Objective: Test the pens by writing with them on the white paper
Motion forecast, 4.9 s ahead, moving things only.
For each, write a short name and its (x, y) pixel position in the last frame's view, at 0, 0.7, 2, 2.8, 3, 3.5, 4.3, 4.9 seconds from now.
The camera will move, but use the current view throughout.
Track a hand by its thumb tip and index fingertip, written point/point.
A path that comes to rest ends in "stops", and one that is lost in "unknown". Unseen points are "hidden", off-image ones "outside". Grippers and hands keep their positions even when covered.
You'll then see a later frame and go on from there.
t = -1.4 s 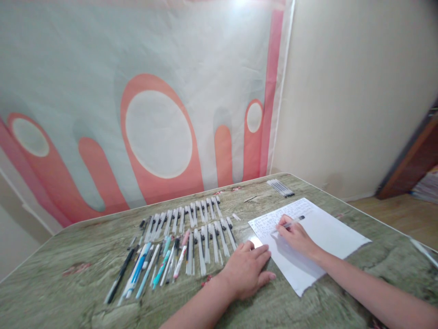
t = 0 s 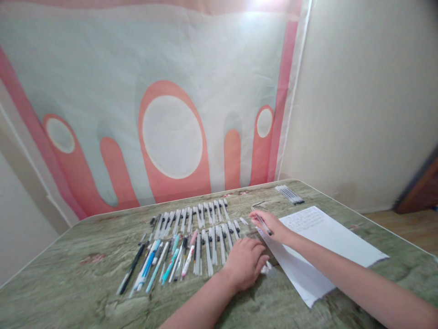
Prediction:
clear gel pen with black end: (264, 225) (251, 221) (246, 221) (254, 211) (253, 210) stops
left hand: (269, 259)/(269, 253) (253, 242)/(252, 245) (236, 223)/(239, 225) (228, 220)/(232, 226) (228, 221)/(233, 227) (230, 222)/(234, 228) stops
right hand: (254, 222)/(250, 219) (246, 220)/(241, 215) (239, 221)/(235, 215) (240, 213)/(236, 212) (239, 213)/(241, 216) (240, 213)/(243, 218) stops

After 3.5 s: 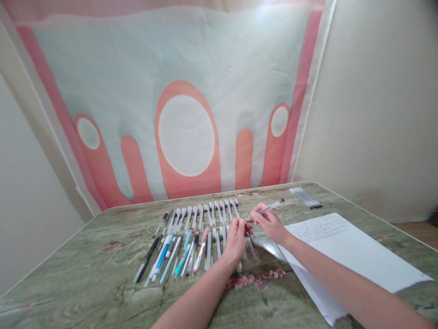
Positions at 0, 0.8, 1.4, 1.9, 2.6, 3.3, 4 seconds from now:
clear gel pen with black end: (266, 210) (265, 210) (264, 210) (270, 208) (257, 227) (269, 224) (260, 241)
translucent pen cap: (260, 221) (260, 221) (260, 221) (260, 221) (247, 218) (243, 221) (242, 222)
right hand: (253, 213)/(256, 217) (253, 213)/(256, 218) (252, 215)/(255, 220) (260, 206)/(257, 207) (250, 221)/(247, 218) (257, 218)/(254, 224) (249, 232)/(247, 233)

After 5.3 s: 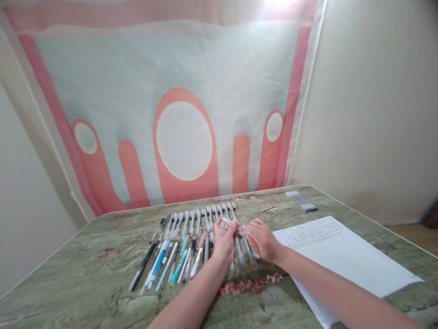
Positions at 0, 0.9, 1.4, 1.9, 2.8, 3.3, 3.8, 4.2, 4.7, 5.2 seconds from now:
clear gel pen with black end: (235, 225) (245, 216) (290, 200) (292, 200) stops
clear gel pen with black end: (249, 248) (249, 248) (249, 248) (249, 248) (248, 244) (250, 237) (252, 231) (254, 233) (254, 232) (253, 239)
translucent pen cap: (225, 219) (231, 207) (284, 193) hidden hidden hidden hidden hidden hidden hidden
translucent pen cap: hidden hidden hidden hidden (245, 229) (245, 229) (247, 225) (247, 226) (248, 227) (240, 219)
left hand: (234, 221)/(224, 218) (236, 222)/(220, 213) (237, 225)/(232, 220) stops
right hand: (248, 238)/(244, 240) (252, 222)/(252, 223) (300, 208)/(299, 211) (302, 209)/(301, 209) (246, 241)/(246, 233) (249, 239)/(247, 232) (252, 234)/(253, 229) (254, 236)/(259, 238) (257, 238)/(260, 240) (247, 230)/(250, 236)

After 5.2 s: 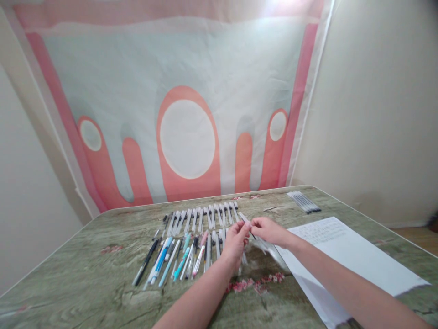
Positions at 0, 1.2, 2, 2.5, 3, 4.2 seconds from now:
clear gel pen with black end: (258, 237) (230, 221) (235, 220) (232, 218) (237, 219) (238, 219)
translucent pen cap: (243, 218) hidden (251, 225) stops
thin pen refill: hidden (256, 226) (257, 215) hidden hidden hidden
small black pen end plug: hidden (256, 230) (256, 230) (256, 230) (252, 216) hidden
right hand: (250, 228)/(253, 234) (263, 229)/(261, 230) (265, 200)/(254, 207) (255, 231)/(259, 231) (255, 218)/(254, 216) (253, 218)/(255, 222)

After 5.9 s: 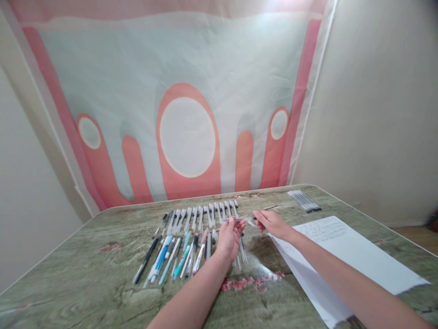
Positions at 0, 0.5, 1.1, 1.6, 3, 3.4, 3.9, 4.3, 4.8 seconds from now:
clear gel pen with black end: (240, 219) (241, 219) (241, 219) (253, 218) (318, 234) stops
small black pen end plug: hidden hidden hidden (269, 219) (333, 227) stops
left hand: (232, 218)/(235, 218) (233, 218)/(235, 219) (233, 218)/(235, 218) (248, 222)/(254, 224) unknown
right hand: (256, 213)/(258, 225) (256, 214)/(258, 225) (254, 215)/(258, 226) (254, 218)/(246, 217) (304, 239)/(307, 245) stops

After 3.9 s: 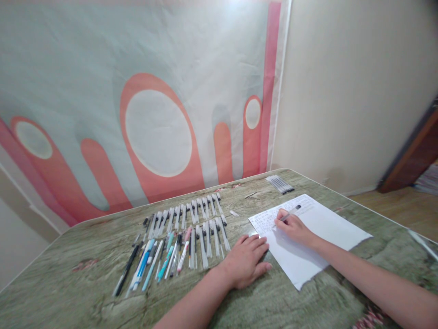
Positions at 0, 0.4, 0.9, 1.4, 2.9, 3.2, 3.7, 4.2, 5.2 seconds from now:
clear gel pen with black end: (288, 216) (287, 216) (287, 215) (288, 215) (287, 216) (288, 215) (280, 216) (237, 219) (252, 220)
small black pen end plug: (298, 207) (298, 207) (298, 207) (298, 207) (298, 207) (298, 206) (293, 220) (245, 226) (264, 231)
right hand: (277, 221)/(280, 225) (278, 222)/(280, 226) (277, 221)/(280, 225) (277, 221)/(280, 225) (278, 222)/(280, 225) (278, 221)/(280, 224) (268, 216)/(265, 219) (233, 216)/(228, 215) (241, 220)/(240, 213)

